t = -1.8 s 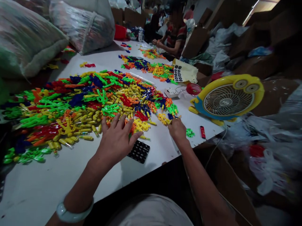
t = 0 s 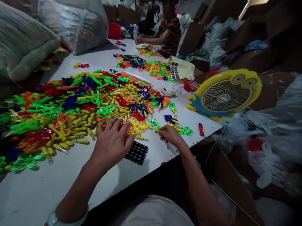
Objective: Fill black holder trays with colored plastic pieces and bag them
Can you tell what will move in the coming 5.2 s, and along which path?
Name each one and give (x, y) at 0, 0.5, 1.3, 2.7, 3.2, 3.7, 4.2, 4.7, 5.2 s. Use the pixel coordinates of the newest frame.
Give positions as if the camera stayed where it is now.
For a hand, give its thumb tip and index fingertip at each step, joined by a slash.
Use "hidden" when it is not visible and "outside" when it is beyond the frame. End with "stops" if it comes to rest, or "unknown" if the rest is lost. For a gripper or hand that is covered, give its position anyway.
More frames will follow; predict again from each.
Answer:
green plastic figure: (155, 124) (148, 131) hidden hidden hidden hidden hidden hidden hidden
blue plastic figure: (169, 119) (169, 119) (170, 118) (129, 158) hidden hidden hidden hidden hidden
green plastic figure: (186, 131) (186, 131) (186, 131) (186, 131) (182, 130) (146, 134) (133, 134) hidden hidden
yellow plastic figure: (173, 125) (173, 125) (173, 125) (173, 125) (173, 125) (173, 125) (173, 125) (166, 122) (148, 130)
right hand: (159, 131)/(160, 134) (137, 137)/(139, 137) (174, 124)/(175, 121) (131, 159)/(128, 153) (170, 136)/(173, 137) (144, 146)/(147, 144) (133, 147)/(132, 145) (170, 126)/(171, 128) (137, 140)/(136, 140)

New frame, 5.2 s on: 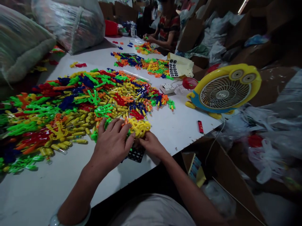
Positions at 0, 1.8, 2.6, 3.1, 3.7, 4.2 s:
blue plastic figure: (140, 107) (140, 107) (145, 114) (141, 142) hidden hidden
left hand: (133, 134)/(131, 127) (139, 140)/(135, 128) (137, 136)/(136, 126) (138, 135)/(137, 127) (140, 136)/(138, 128) (137, 134)/(137, 128)
right hand: (135, 139)/(134, 139) (139, 140)/(136, 140) (152, 121)/(152, 121) (136, 151)/(137, 146) (143, 136)/(139, 137) (143, 115)/(144, 115)

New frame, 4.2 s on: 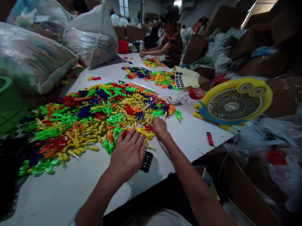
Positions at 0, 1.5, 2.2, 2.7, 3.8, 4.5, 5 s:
blue plastic figure: (165, 109) (165, 124) (159, 131) (157, 139) hidden hidden hidden
orange plastic figure: (172, 109) (172, 109) (172, 109) (172, 109) (172, 109) (164, 127) (151, 157)
left hand: (147, 145)/(147, 138) (150, 144)/(146, 135) (149, 143)/(147, 137) (149, 144)/(148, 136) (152, 150)/(157, 141) (149, 142)/(151, 137) (151, 143)/(151, 137)
right hand: (151, 124)/(152, 124) (170, 131)/(171, 130) (158, 142)/(164, 138) (148, 151)/(146, 150) unknown

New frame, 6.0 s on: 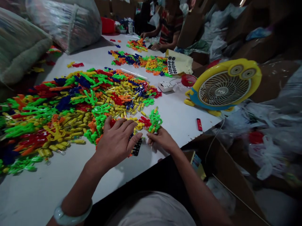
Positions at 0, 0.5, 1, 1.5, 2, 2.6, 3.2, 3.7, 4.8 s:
green plastic figure: (155, 124) (140, 141) hidden hidden hidden hidden hidden hidden hidden
green plastic figure: (154, 114) (154, 114) (154, 116) (140, 126) (139, 126) (142, 125) (137, 128) hidden hidden
left hand: (141, 135)/(139, 125) (142, 135)/(139, 124) (139, 133)/(140, 126) (140, 134)/(139, 122) (139, 133)/(141, 118) (139, 133)/(139, 119) (139, 134)/(146, 121) (139, 133)/(144, 121) (138, 131)/(140, 123)
right hand: (147, 134)/(149, 134) (134, 146)/(131, 140) (162, 112)/(158, 110) (139, 137)/(140, 135) (138, 138)/(138, 135) (137, 136)/(140, 135) (137, 139)/(134, 135) unknown

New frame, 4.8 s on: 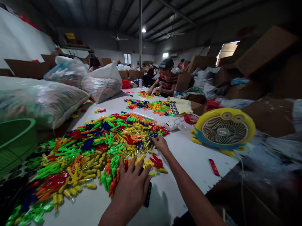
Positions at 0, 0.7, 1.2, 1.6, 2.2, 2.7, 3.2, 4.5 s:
blue plastic figure: (154, 135) (168, 146) (162, 178) (153, 199) hidden hidden hidden hidden
red plastic figure: hidden hidden (162, 137) (162, 137) (157, 130) (163, 141) (169, 161) hidden
red plastic figure: hidden hidden (167, 136) (167, 136) (165, 131) (169, 142) (172, 146) (172, 146)
blue plastic figure: hidden hidden hidden (155, 136) (155, 136) (165, 155) stops
green plastic figure: (158, 141) (158, 141) (158, 141) (158, 141) (158, 141) (170, 158) (176, 158) (174, 161)
right hand: (151, 138)/(153, 143) (172, 155)/(169, 150) (156, 192)/(155, 179) (149, 203)/(146, 192) (161, 138)/(156, 131) (169, 146)/(170, 145) (159, 170)/(159, 171) (172, 158)/(172, 156)

